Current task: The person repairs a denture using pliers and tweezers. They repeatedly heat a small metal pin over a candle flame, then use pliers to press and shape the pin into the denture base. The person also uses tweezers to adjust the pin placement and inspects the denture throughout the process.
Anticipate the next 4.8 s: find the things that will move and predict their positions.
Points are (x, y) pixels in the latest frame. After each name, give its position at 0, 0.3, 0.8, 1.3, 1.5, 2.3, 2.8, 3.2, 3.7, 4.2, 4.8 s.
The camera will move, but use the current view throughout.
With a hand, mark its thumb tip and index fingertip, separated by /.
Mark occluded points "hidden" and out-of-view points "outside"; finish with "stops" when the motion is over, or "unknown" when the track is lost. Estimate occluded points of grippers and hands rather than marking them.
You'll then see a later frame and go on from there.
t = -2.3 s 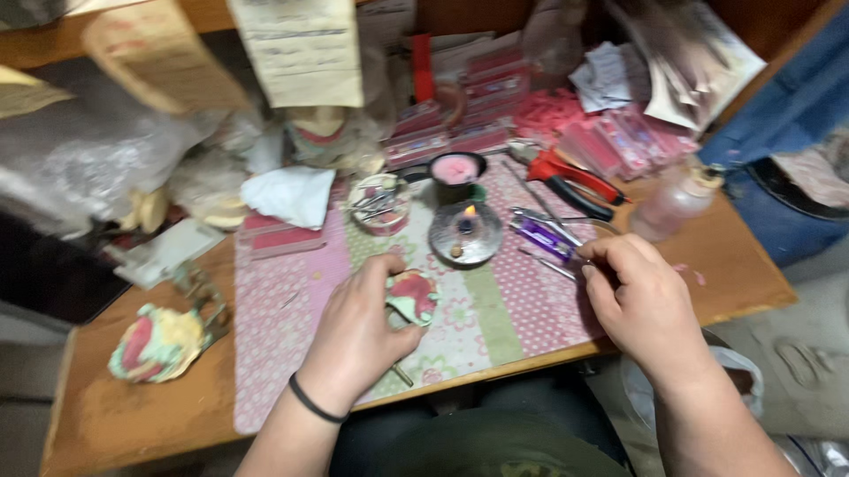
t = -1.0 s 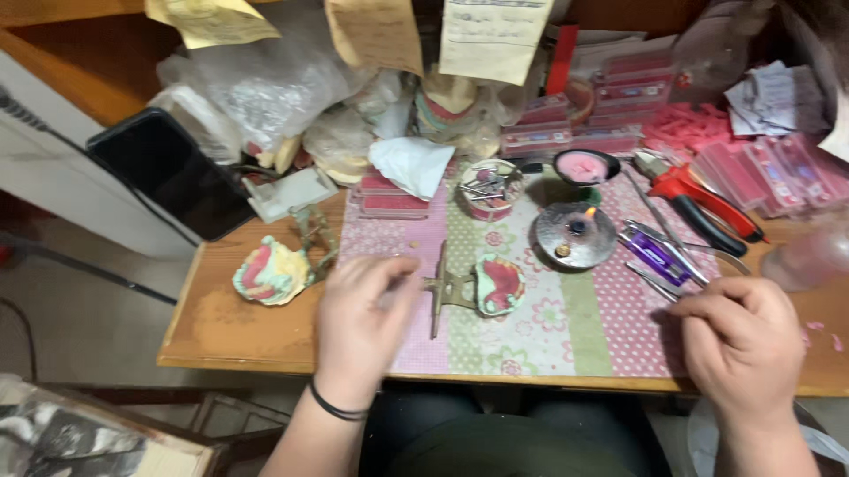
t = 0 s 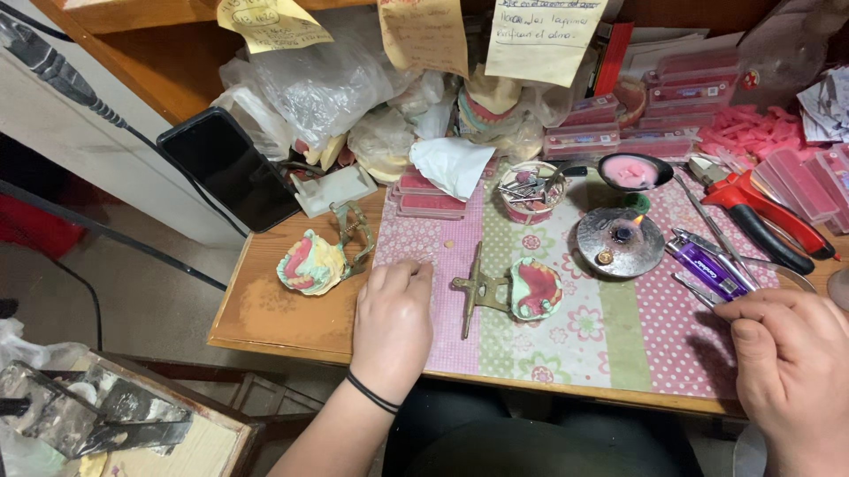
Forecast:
left hand: (416, 295)/(428, 264) (395, 290)/(413, 253) (430, 302)/(443, 271) (458, 360)/(451, 338) (472, 382)/(460, 358) (538, 342)/(536, 341) (589, 347)/(604, 337) (603, 355)/(593, 321) (581, 335)/(572, 337) (555, 325)/(550, 324) (549, 330)/(544, 327)
right hand: (744, 316)/(721, 308) (742, 316)/(721, 309) (733, 312)/(716, 318) (731, 312)/(713, 320) (730, 312)/(714, 316) (662, 354)/(657, 355) (599, 349)/(595, 348) (624, 348)/(620, 340) (704, 271)/(698, 266) (755, 235)/(774, 230) (745, 232)/(779, 209)

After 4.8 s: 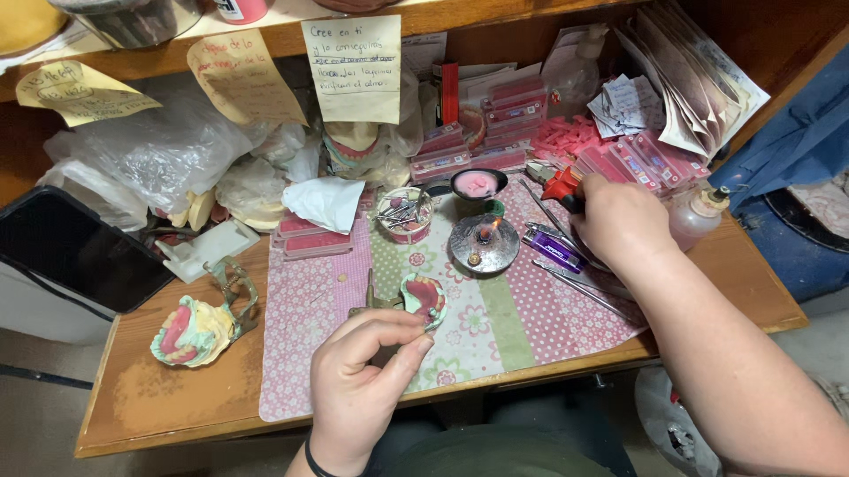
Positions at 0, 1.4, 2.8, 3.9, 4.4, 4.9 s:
slim steel pliers: (560, 238) (562, 238) (558, 292) (492, 298) (475, 343) (474, 348)
left hand: (427, 340)/(422, 338) (419, 338)/(414, 339) (436, 339)/(428, 337) (453, 332)/(448, 332) (446, 336)/(439, 338) (448, 341)/(441, 341)
right hand: (576, 219)/(594, 196) (593, 246)/(586, 238) (552, 325)/(542, 330) (471, 340)/(462, 311) (480, 356)/(448, 344) (476, 359)/(453, 359)

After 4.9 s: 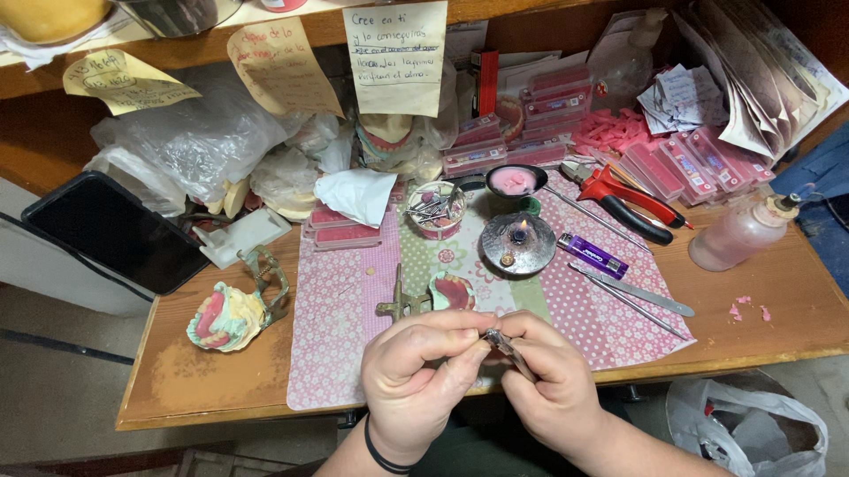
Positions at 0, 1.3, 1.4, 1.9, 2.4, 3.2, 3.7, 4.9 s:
small thin metal wire pin: (484, 337) (500, 354) (501, 355) (499, 353) (502, 345) (501, 345) (499, 351) (436, 328)
slim steel pliers: (509, 352) (515, 358) (517, 358) (520, 361) (519, 351) (523, 357) (521, 361) (524, 300)
left hand: (482, 343)/(475, 343) (496, 366)/(493, 360) (497, 366)/(494, 359) (494, 360)/(491, 361) (498, 351)/(495, 348) (495, 352)/(494, 347) (494, 358)/(491, 356) (432, 328)/(429, 328)
right hand: (507, 361)/(483, 360) (505, 351)/(496, 355) (505, 351)/(493, 352) (510, 354)/(505, 385) (505, 343)/(491, 341) (531, 355)/(509, 380) (525, 356)/(509, 388) (498, 327)/(491, 312)

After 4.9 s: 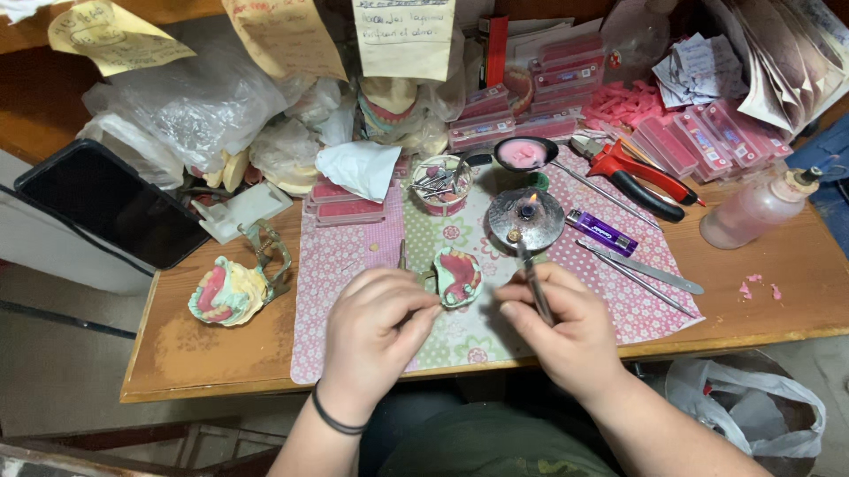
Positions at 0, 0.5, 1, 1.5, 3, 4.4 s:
small thin metal wire pin: (444, 306) (459, 298) (458, 294) (460, 295) (481, 300) (480, 300)
slim steel pliers: (533, 280) (530, 273) (527, 276) (528, 277) (511, 317) (516, 318)
left hand: (440, 307)/(436, 306) (456, 296)/(452, 297) (455, 295)/(449, 296) (455, 296)/(449, 297) (467, 306)/(463, 313) (479, 313)/(473, 266)
right hand: (507, 307)/(499, 291) (506, 304)/(498, 293) (505, 307)/(496, 294) (503, 308)/(495, 296) (530, 368)/(472, 332) (533, 343)/(502, 345)

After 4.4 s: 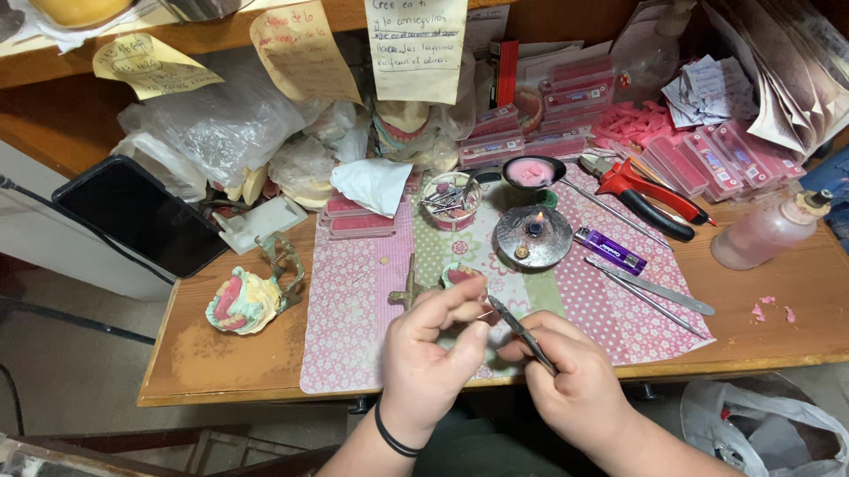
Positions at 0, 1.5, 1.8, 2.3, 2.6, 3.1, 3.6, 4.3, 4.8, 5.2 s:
small thin metal wire pin: (486, 314) (483, 326) (483, 329) (481, 328) (480, 328) (478, 327) (472, 311) (471, 301) stops
slim steel pliers: (521, 333) (520, 347) (520, 349) (522, 323) (581, 307) (597, 307) stops
left hand: (484, 326)/(479, 280) (483, 333)/(478, 331) (481, 338)/(476, 334) (484, 311)/(481, 312) (471, 303)/(467, 311) (470, 325)/(467, 323) (465, 308)/(462, 304) (457, 297)/(464, 292) (447, 307)/(461, 299) (451, 305)/(460, 299)
right hand: (538, 358)/(507, 359) (539, 370)/(513, 381) (539, 366)/(513, 382) (546, 349)/(508, 345) (577, 327)/(606, 317) (490, 340)/(489, 323) (485, 315)/(485, 290) stops

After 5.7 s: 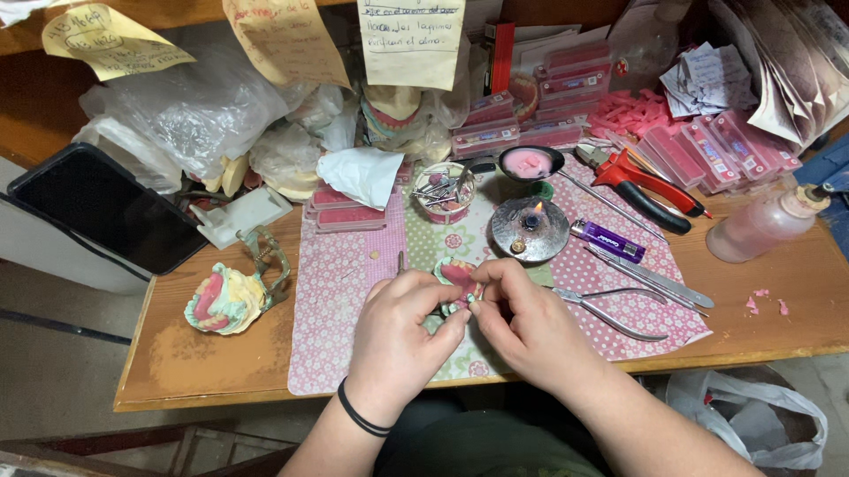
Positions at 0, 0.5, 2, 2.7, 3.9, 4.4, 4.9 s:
small thin metal wire pin: (471, 299) (467, 302) (483, 293) (498, 291) hidden hidden (509, 297)
red and black handled cutting pliers: (626, 174) (626, 174) (626, 174) (626, 174) (622, 168) (744, 225) (550, 307)
left hand: (463, 313)/(459, 293) (463, 313)/(461, 296) (474, 304)/(472, 308) (491, 282)/(487, 293) (488, 302)/(484, 312) (491, 304)/(483, 318) (503, 297)/(502, 304)
right hand: (477, 307)/(478, 281) (473, 307)/(463, 295) (499, 295)/(486, 289) (497, 302)/(509, 304) (635, 203)/(654, 198) (704, 282)/(693, 279) (583, 376)/(534, 342)

